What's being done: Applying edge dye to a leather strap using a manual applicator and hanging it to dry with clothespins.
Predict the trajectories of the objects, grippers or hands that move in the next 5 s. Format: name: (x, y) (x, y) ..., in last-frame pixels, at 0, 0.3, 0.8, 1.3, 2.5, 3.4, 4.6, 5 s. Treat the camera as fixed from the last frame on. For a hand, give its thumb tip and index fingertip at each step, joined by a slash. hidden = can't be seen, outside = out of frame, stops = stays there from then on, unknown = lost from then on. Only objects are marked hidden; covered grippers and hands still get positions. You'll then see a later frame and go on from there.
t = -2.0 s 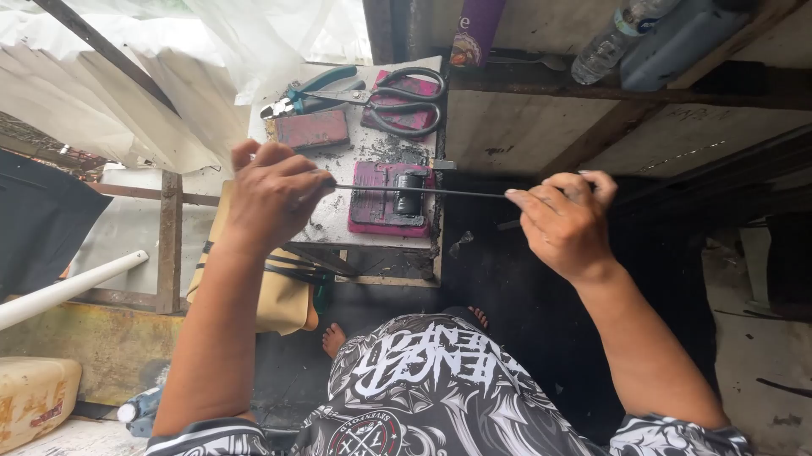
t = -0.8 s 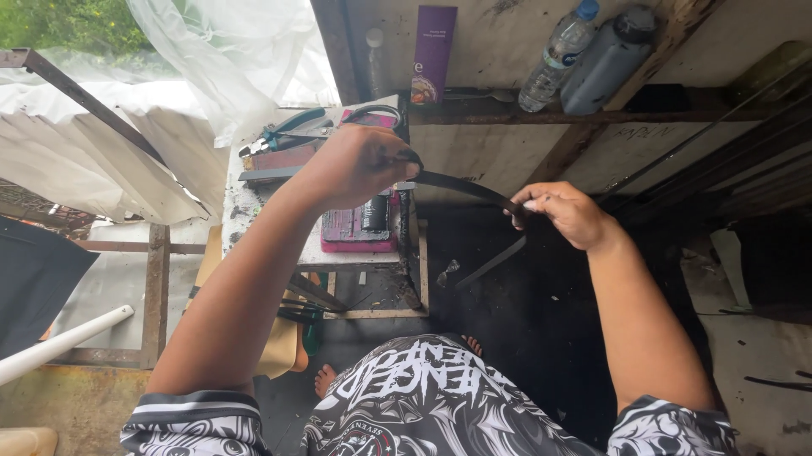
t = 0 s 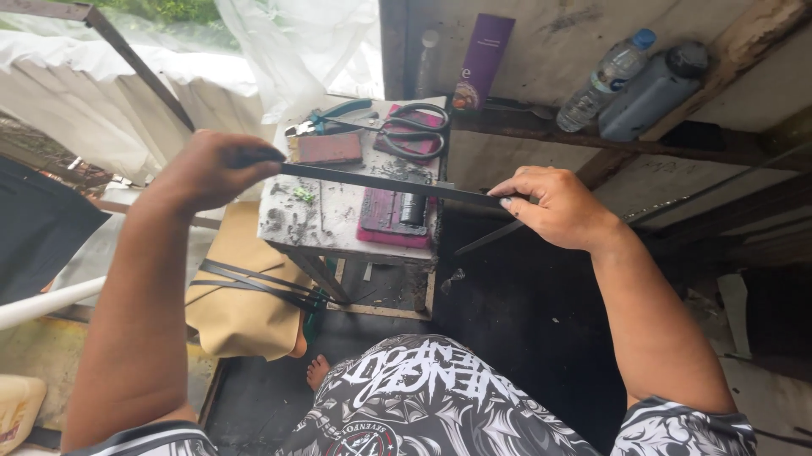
long black leather strap: (457, 195) (430, 193) (394, 191) (375, 199) (542, 220) (619, 221) (349, 197) (400, 204)
left hand: (279, 173)/(281, 157) (228, 176)/(223, 168) (199, 176)/(193, 175) (189, 182)/(179, 183) (355, 190)/(341, 200) (434, 200)/(423, 203) (142, 164)/(136, 165) (222, 172)/(212, 187)
right hand: (507, 198)/(493, 193) (496, 201)/(479, 193) (458, 194)/(442, 193) (440, 196)/(427, 196) (608, 231)/(596, 233) unknown

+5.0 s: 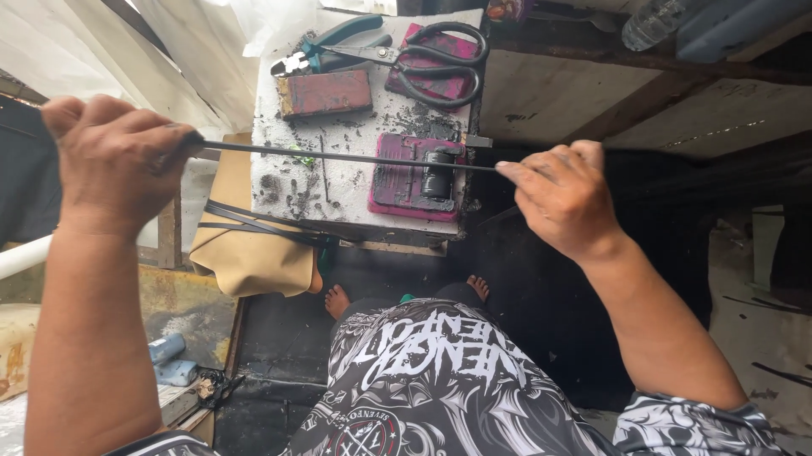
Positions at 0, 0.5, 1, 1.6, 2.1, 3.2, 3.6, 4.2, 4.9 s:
long black leather strap: (419, 165) (536, 180) (638, 199) (735, 216) (795, 220) (542, 102) (490, 124) (458, 141) (494, 75)
left hand: (196, 126)/(187, 145) (299, 131)/(287, 154) (400, 156)/(386, 160) (473, 178)/(460, 170) (510, 226)/(488, 234) (437, 275)/(443, 277) (429, 305)/(430, 311) (422, 317)/(419, 325) (411, 303)/(419, 304)
right hand: (525, 169)/(500, 168) (627, 186)/(603, 191) (728, 213)/(707, 208) outside outside (649, 189)/(634, 169) (597, 185)/(578, 165) (549, 184)/(527, 168) (593, 150)/(582, 128)

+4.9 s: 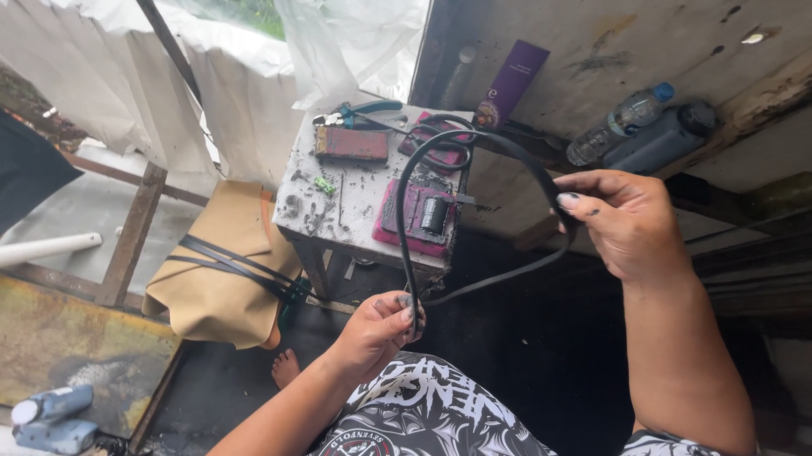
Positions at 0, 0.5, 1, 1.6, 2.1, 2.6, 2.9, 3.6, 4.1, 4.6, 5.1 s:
long black leather strap: (501, 142) (513, 151) (534, 167) (561, 185) (581, 205) (546, 283) (451, 323) outside outside outside hidden
left hand: (414, 313)/(419, 318) (419, 313)/(423, 317) (422, 317)/(418, 327) (429, 323)/(421, 334) (415, 311)/(418, 312) (323, 311)/(325, 299) (208, 327)/(207, 317) outside unknown
right hand: (564, 200)/(557, 184) (586, 218)/(580, 201) (612, 242)/(608, 224) (638, 254)/(634, 239) (658, 267)/(656, 248) (652, 313)/(642, 295) (565, 345)/(553, 330) (207, 427)/(192, 429) outside outside unknown

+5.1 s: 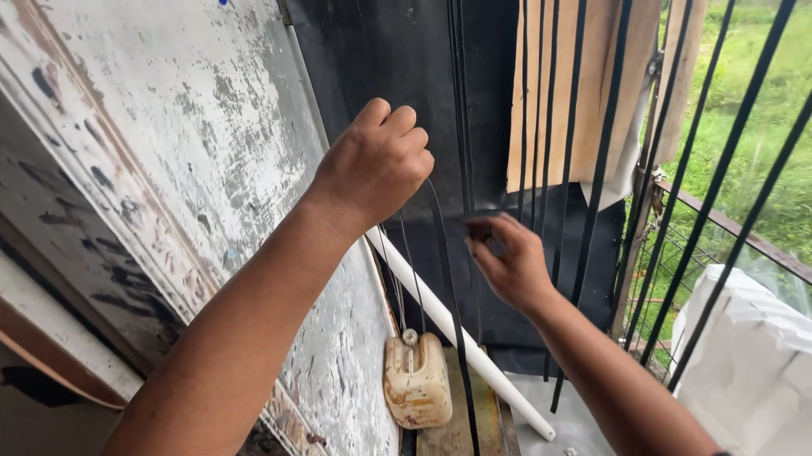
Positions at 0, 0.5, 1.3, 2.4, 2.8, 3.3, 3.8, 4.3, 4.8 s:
long black leather strap: (452, 298) (418, 248) (406, 155) (394, 107) (394, 115) (388, 110) (392, 108) (388, 118) (381, 132)
left hand: (407, 158)/(401, 167) (385, 99)/(386, 125) outside outside outside outside outside outside outside
right hand: (470, 241)/(465, 231) (414, 140)/(411, 131) (394, 55)/(394, 52) outside outside (368, 11)/(358, 11) (393, 73)/(385, 95) (395, 106)/(387, 126) (402, 138)/(384, 152)

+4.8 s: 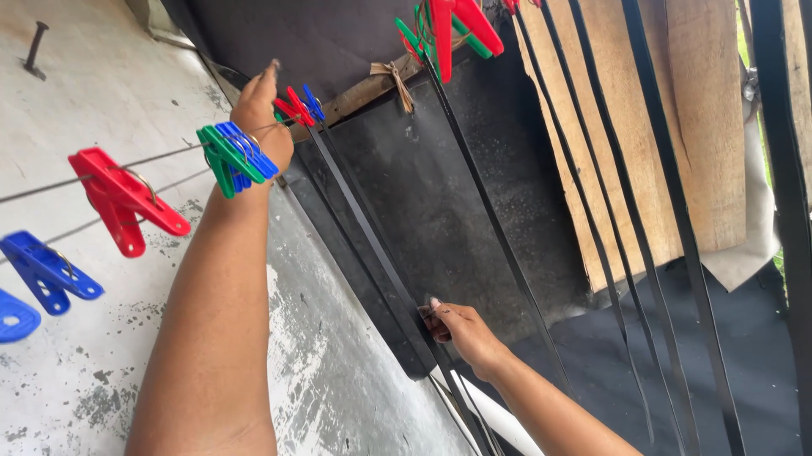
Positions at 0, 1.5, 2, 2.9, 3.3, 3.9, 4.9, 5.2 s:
long black leather strap: (406, 298) (428, 315) hidden hidden hidden hidden hidden hidden
left hand: (273, 123)/(274, 61) (295, 230)/(261, 168) (394, 316)/(376, 315) outside outside unknown
right hand: (435, 300)/(417, 321) (452, 324)/(441, 342) outside unknown

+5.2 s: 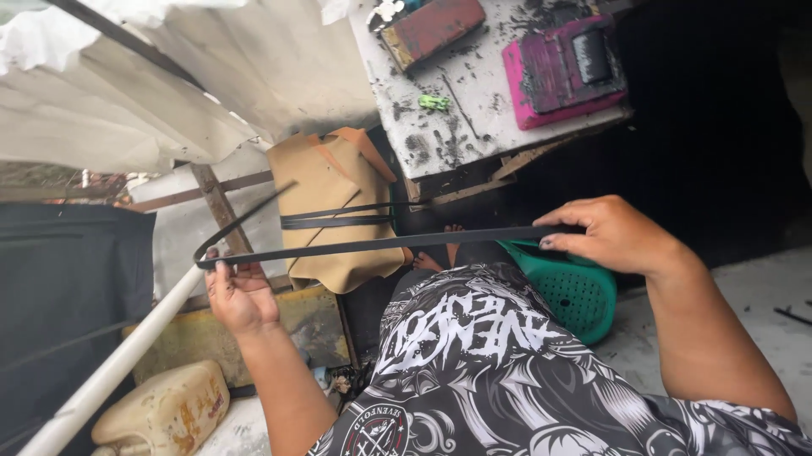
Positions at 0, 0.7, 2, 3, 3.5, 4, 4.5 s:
long black leather strap: (362, 246) (408, 232) (475, 85) (559, 59) (681, 20) outside (536, 59)
left hand: (222, 269)/(213, 255) (246, 264)/(252, 263) (323, 155)/(312, 147) (392, 112)/(391, 115) (505, 61)/(500, 80) (597, 39)/(581, 61) (364, 78)/(359, 101)
right hand: (548, 250)/(534, 231) (599, 253)/(597, 236) (599, 33)/(583, 37) (687, 11)/(680, 17) outside outside (682, 25)/(669, 29)

